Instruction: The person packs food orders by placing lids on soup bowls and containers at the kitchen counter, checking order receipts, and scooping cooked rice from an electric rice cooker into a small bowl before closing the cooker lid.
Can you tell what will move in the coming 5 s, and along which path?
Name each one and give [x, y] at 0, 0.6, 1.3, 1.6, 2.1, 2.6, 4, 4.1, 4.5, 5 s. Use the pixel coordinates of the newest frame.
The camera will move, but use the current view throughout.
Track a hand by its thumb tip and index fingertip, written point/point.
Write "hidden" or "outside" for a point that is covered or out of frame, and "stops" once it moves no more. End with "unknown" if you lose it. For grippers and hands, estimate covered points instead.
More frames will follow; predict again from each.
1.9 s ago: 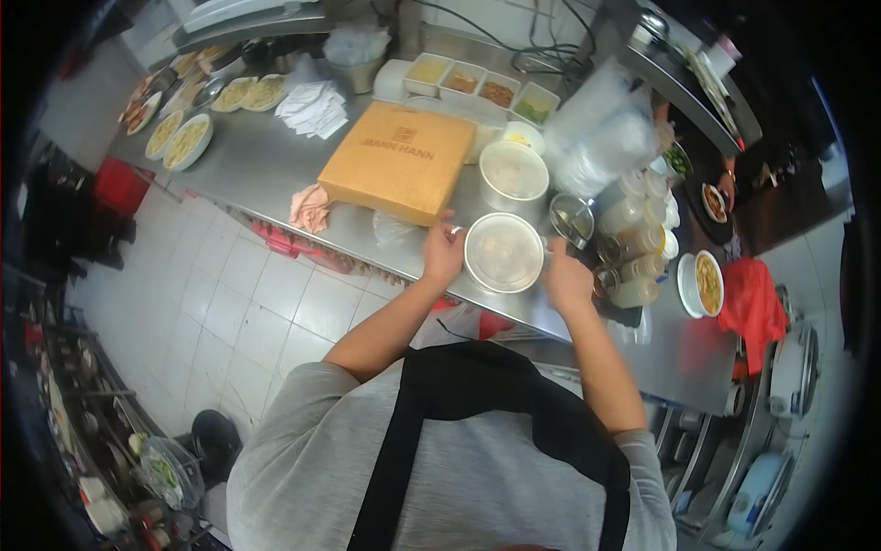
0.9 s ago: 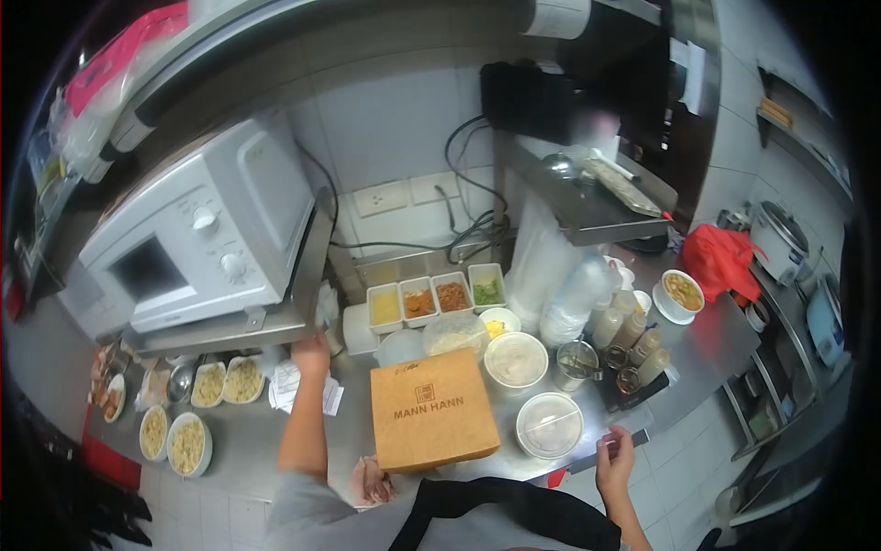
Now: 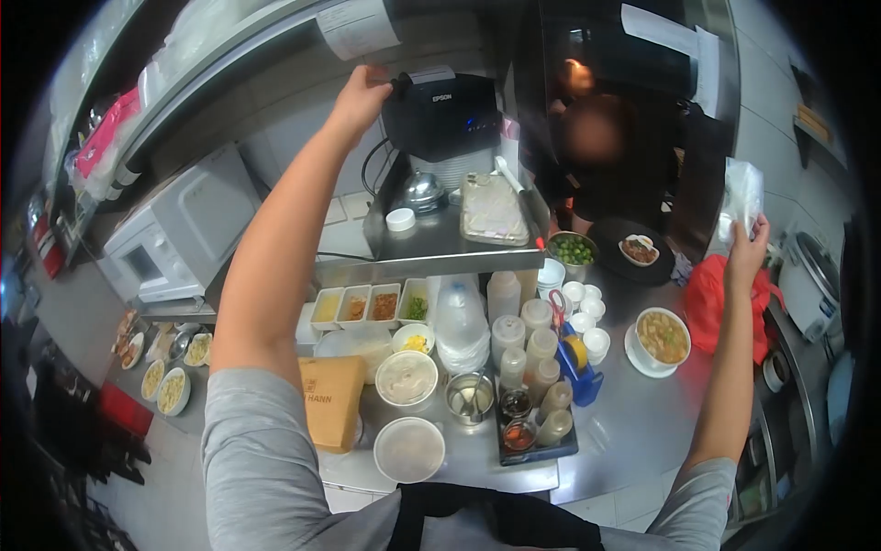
printed order receipt: [432, 74] [417, 109] [395, 166] [391, 215] [435, 399] [408, 402] [240, 352] [234, 350] hidden hidden
printed order receipt: hidden hidden [403, 136] [393, 158] [514, 378] hidden hidden hidden hidden hidden
small clear plastic bag: [741, 196] [676, 241] [615, 300] [615, 300] [615, 300] hidden hidden hidden hidden hidden
left hand: [392, 86]/[386, 73] [388, 63]/[381, 50] [370, 189]/[339, 121] [378, 244]/[337, 177] [438, 435]/[439, 409] [393, 409]/[392, 404] [251, 359]/[238, 345] [241, 365]/[223, 348] [211, 419]/[201, 405] [475, 498]/[503, 469]
right hand: [736, 221]/[751, 213] [674, 251]/[679, 246] [634, 249]/[640, 244] [604, 309]/[586, 301] [504, 398]/[511, 355] [618, 275]/[618, 270] [269, 309]/[261, 302] [270, 308]/[265, 302] [250, 332]/[252, 328] outside

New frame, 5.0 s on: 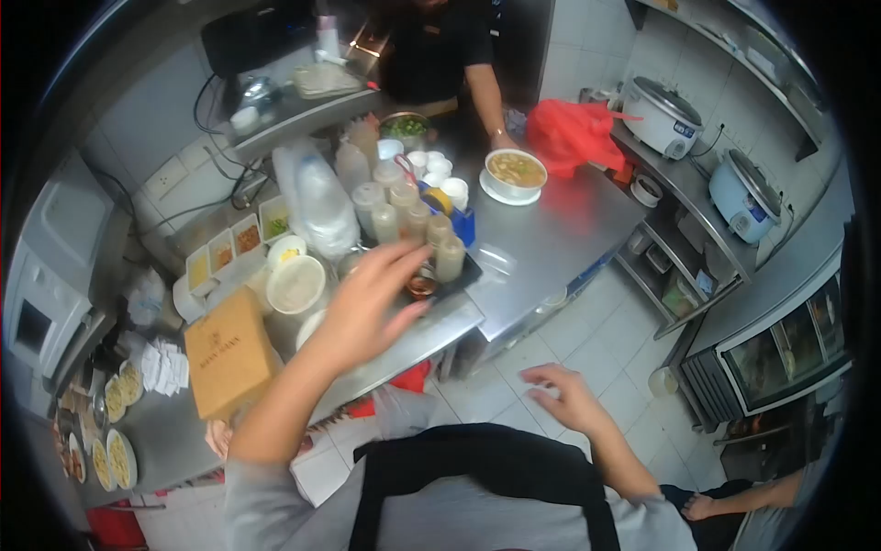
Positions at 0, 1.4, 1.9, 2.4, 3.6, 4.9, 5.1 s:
small white rice bowl: [390, 149] [392, 148] [376, 151] [675, 153] [639, 143] [625, 146] [624, 156]
steel rice cooker lid: [753, 183] [753, 183] [753, 183] [753, 183] [703, 104] [673, 96] [673, 96]
translucent white rice paddle: hidden hidden hidden hidden [620, 83] [611, 81] [660, 103]
left hand: [413, 309]/[420, 255] [393, 153]/[389, 157] [370, 135]/[363, 142] [659, 141]/[656, 145] [624, 138]/[629, 140] [609, 142]/[617, 151] [609, 143]/[613, 160]
right hand: [531, 398]/[523, 380] [671, 315]/[674, 315] [668, 285]/[669, 284] [679, 167]/[672, 156] [711, 97]/[709, 93] [612, 84]/[610, 85] [650, 65]/[647, 64]

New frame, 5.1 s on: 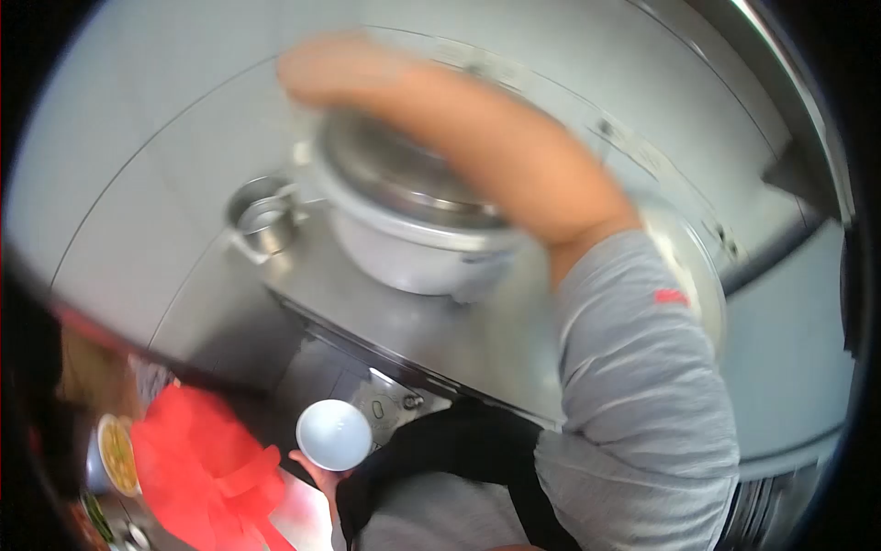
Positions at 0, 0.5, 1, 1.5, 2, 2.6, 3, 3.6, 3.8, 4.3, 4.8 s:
small white rice bowl: [333, 434] [602, 313] [696, 263] [696, 265] [695, 267] [691, 260] [713, 271] [700, 255] [692, 259] [694, 260] [707, 266]
translucent white rice paddle: [398, 212] [689, 242] [687, 247] [684, 252] [680, 307] [683, 326] [738, 275] [714, 279] [703, 298] [692, 345] [731, 267]
left hand: [284, 452]/[318, 431] [598, 341]/[577, 290] [705, 284]/[680, 240] [707, 287]/[686, 239] [711, 292]/[687, 241] [705, 272]/[680, 233] [719, 247]/[707, 250] [706, 239]/[695, 235] [699, 251]/[681, 236] [703, 258]/[679, 236] [711, 242]/[706, 248]
right hand: [312, 94]/[308, 93] [706, 236]/[702, 235] [674, 283]/[671, 282] [694, 247]/[694, 249] [690, 302]/[690, 305] [693, 322]/[690, 320] [743, 265]/[743, 263] [723, 278]/[721, 275] [712, 297]/[708, 296] [701, 346]/[700, 344] [737, 280]/[735, 266]

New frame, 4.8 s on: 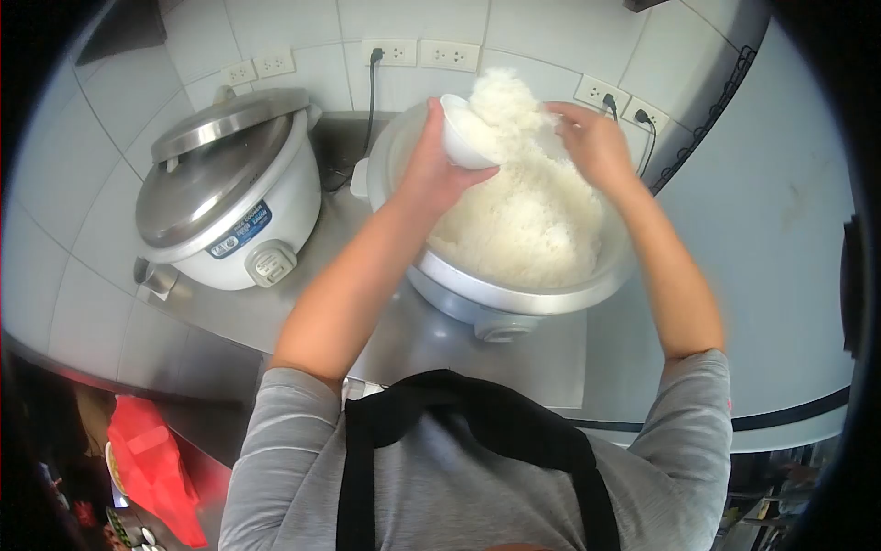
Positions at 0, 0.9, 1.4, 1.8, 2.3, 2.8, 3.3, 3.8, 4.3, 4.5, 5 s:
small white rice bowl: [471, 134] [462, 103] [453, 127] [456, 126] [427, 108] [356, 135] [176, 329] [135, 530] [163, 537] [169, 537] [148, 533]
translucent white rice paddle: [515, 113] [498, 111] [476, 126] [465, 113] [442, 98] [409, 90] [187, 300] [78, 401] [179, 287] [159, 286] [144, 263]
left hand: [428, 100]/[472, 112] [424, 84]/[464, 81] [423, 90]/[462, 101] [408, 102]/[469, 110] [373, 102]/[431, 86] [295, 139]/[354, 113] [137, 366]/[160, 317] outside/[122, 525] outside/[159, 538] outside/[171, 541] [230, 493]/[225, 487]
right hand: [566, 130]/[553, 112] [536, 150]/[531, 126] [535, 155]/[517, 129] [539, 152]/[518, 131] [514, 138]/[496, 107] [460, 148]/[443, 113] [197, 347]/[160, 348] [86, 473]/[72, 455] [149, 337]/[140, 324] [140, 314]/[131, 309] [107, 265]/[109, 263]

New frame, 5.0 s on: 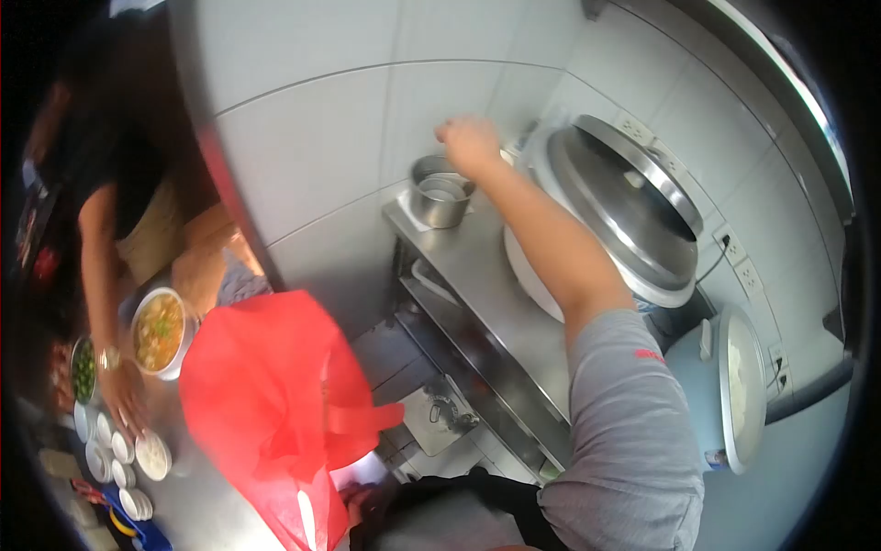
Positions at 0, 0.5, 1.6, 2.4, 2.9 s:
steel rice cooker lid: [641, 171] [635, 170] [742, 387] hidden hidden
left hand: [358, 494]/[352, 483] [409, 486]/[378, 467] outside outside unknown
right hand: [453, 144]/[447, 142] [655, 155]/[657, 141] [771, 372]/[777, 362] outside unknown

